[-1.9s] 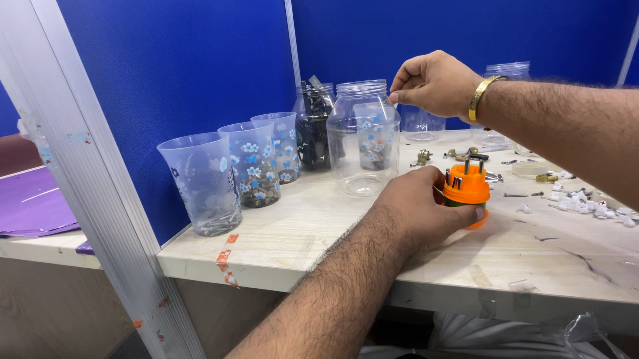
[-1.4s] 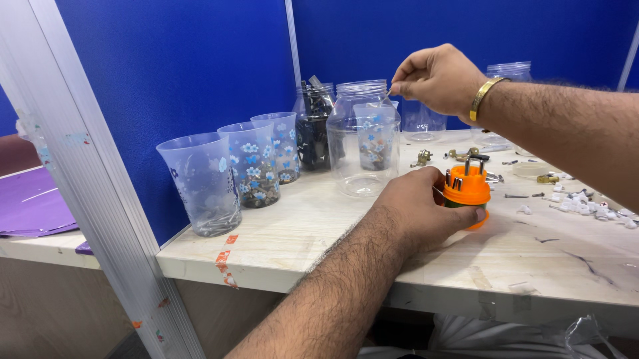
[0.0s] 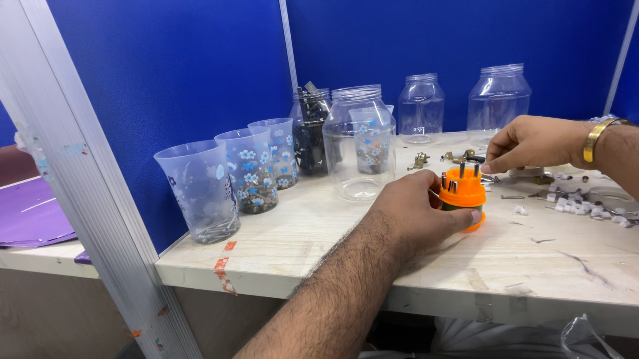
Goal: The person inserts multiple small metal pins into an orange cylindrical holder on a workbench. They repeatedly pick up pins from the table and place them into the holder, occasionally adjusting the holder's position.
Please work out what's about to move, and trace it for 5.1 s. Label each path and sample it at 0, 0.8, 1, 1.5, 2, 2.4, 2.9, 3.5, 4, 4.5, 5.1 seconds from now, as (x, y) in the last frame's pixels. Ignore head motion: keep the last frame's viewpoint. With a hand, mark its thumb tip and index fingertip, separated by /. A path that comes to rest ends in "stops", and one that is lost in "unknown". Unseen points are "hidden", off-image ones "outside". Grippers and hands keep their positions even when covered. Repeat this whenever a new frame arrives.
long silver nail: hidden (490, 180) (486, 182) (499, 165) (496, 154) (465, 113) (393, 91) (389, 91) hidden hidden hidden
right hand: (487, 172)/(495, 170) (504, 181)/(506, 178) (488, 180)/(489, 178) (505, 172)/(515, 175) (515, 140)/(519, 147) (484, 99)/(482, 107) (409, 79)/(408, 83) (400, 75)/(400, 77) (446, 75)/(441, 78) (508, 184)/(514, 181) (519, 186)/(516, 179)

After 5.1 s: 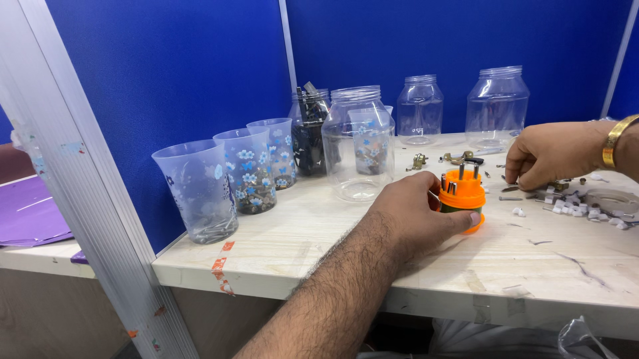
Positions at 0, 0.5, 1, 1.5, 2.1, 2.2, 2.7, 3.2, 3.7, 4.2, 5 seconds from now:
orange cylindrical bit holder: (462, 200) (463, 202) (438, 195) (437, 196) (436, 196) (436, 195) (436, 196) (437, 196) stops
small metal bit: (516, 182) (480, 164) (459, 179) (452, 179) (446, 186) (446, 186) (438, 182) (439, 185) (442, 185) (446, 186) (448, 186)
left hand: (478, 218)/(440, 201) (479, 221)/(439, 204) (457, 212)/(414, 200) (456, 210)/(412, 200) (457, 208)/(413, 201) (456, 207)/(413, 200) (455, 206)/(414, 198) (454, 209)/(414, 200) (456, 211)/(416, 197) stops
right hand: (521, 187)/(518, 180) (477, 168)/(479, 167) (472, 175)/(460, 174) (461, 180)/(450, 175) (457, 190)/(450, 188) (456, 187)/(445, 185) (448, 185)/(437, 178) (449, 191)/(441, 180) (456, 190)/(450, 183) (498, 137)/(494, 132) (479, 188)/(476, 182)

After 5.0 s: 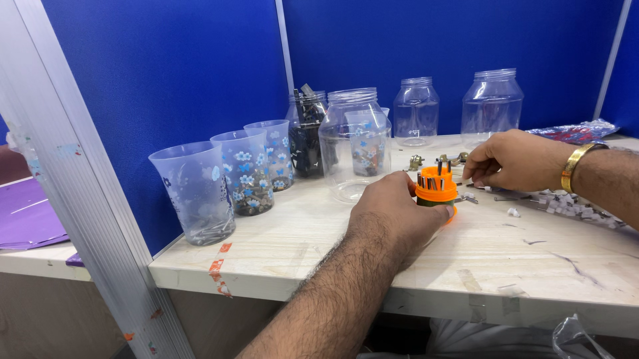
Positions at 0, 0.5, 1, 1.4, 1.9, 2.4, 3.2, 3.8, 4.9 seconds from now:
small metal bit: (470, 184) (477, 178) (448, 182) (448, 181) (441, 177) (442, 180) (441, 184) (442, 183) hidden
right hand: (473, 187)/(470, 182) (474, 180)/(483, 172) (457, 177)/(459, 145) (459, 183)/(456, 145) (443, 170)/(451, 133) (450, 162)/(470, 133) (445, 177)/(462, 158) (453, 179)/(464, 157) (475, 148)/(482, 138)

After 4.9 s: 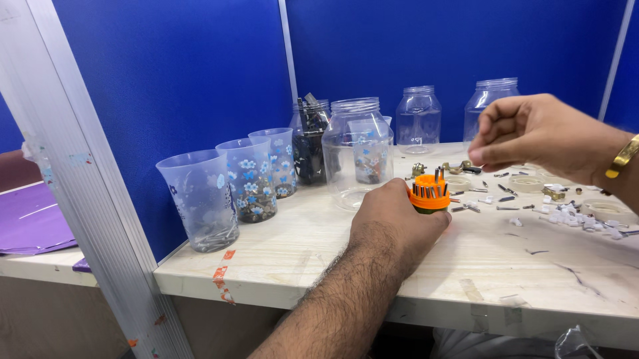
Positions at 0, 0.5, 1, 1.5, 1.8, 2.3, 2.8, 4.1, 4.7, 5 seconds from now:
small metal bit: (479, 189) (479, 189) (480, 179) (466, 155) (464, 163) (466, 172) (451, 190) stops
left hand: (443, 219)/(405, 209) (441, 220)/(402, 208) (435, 223)/(401, 211) (435, 221)/(395, 208) (433, 222)/(395, 207) (435, 221)/(398, 209) (440, 221)/(407, 213) (449, 202)/(415, 211) (442, 202)/(415, 206) (450, 212)/(414, 205)
right hand: (477, 157)/(483, 147) (480, 193)/(482, 186) (478, 182)/(480, 176) (473, 152)/(478, 139) (477, 156)/(484, 137) (479, 170)/(482, 146) (459, 188)/(462, 170) stops

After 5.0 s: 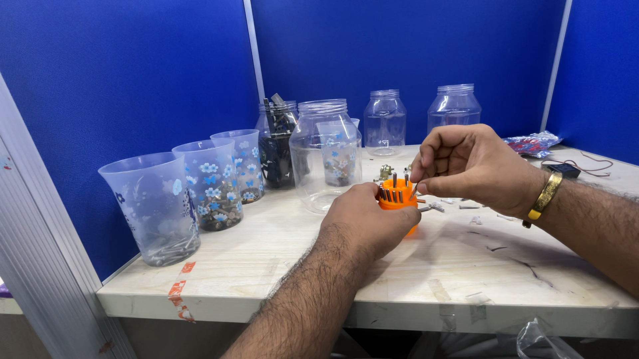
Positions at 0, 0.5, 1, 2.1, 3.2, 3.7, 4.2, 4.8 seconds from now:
small metal bit: (466, 189) (466, 189) (466, 189) (466, 189) (440, 151) (423, 193) (418, 194) (416, 194)
left hand: (418, 213)/(384, 206) (420, 214)/(382, 207) (419, 215)/(382, 209) (421, 209)/(379, 212) (417, 200)/(384, 214) (415, 204)/(387, 214) (421, 209)/(387, 214) (420, 207)/(388, 216)
right hand: (426, 187)/(427, 169) (424, 188)/(432, 168) (421, 195)/(435, 179) (469, 185)/(470, 183) (445, 157)/(434, 157) (434, 187)/(423, 187) (431, 191)/(418, 190) (428, 198)/(423, 196)

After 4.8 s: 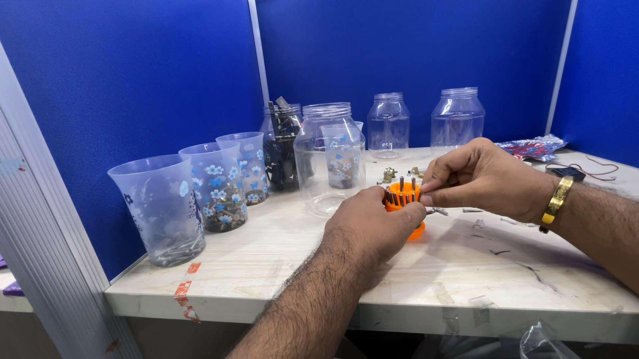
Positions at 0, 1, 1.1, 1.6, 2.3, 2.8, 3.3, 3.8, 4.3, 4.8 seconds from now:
small metal bit: (471, 203) (471, 203) (471, 203) (468, 204) (423, 197) (423, 202) (421, 197) (418, 195) (413, 199) (413, 199)
left hand: (423, 210)/(391, 219) (420, 209)/(388, 212) (420, 209)/(387, 212) (420, 210)/(386, 211) (410, 210)/(382, 204) (412, 210)/(384, 207) (414, 214)/(383, 209) (415, 215)/(386, 209) (414, 213)/(385, 210) (410, 213)/(382, 205)
right hand: (431, 202)/(426, 199) (470, 176)/(473, 175) (469, 187)/(472, 185) (469, 202)/(471, 204) (430, 194)/(423, 194) (430, 202)/(429, 194) (435, 199)/(426, 194) (431, 195)/(419, 192) (427, 202)/(417, 197) (466, 166)/(462, 162)

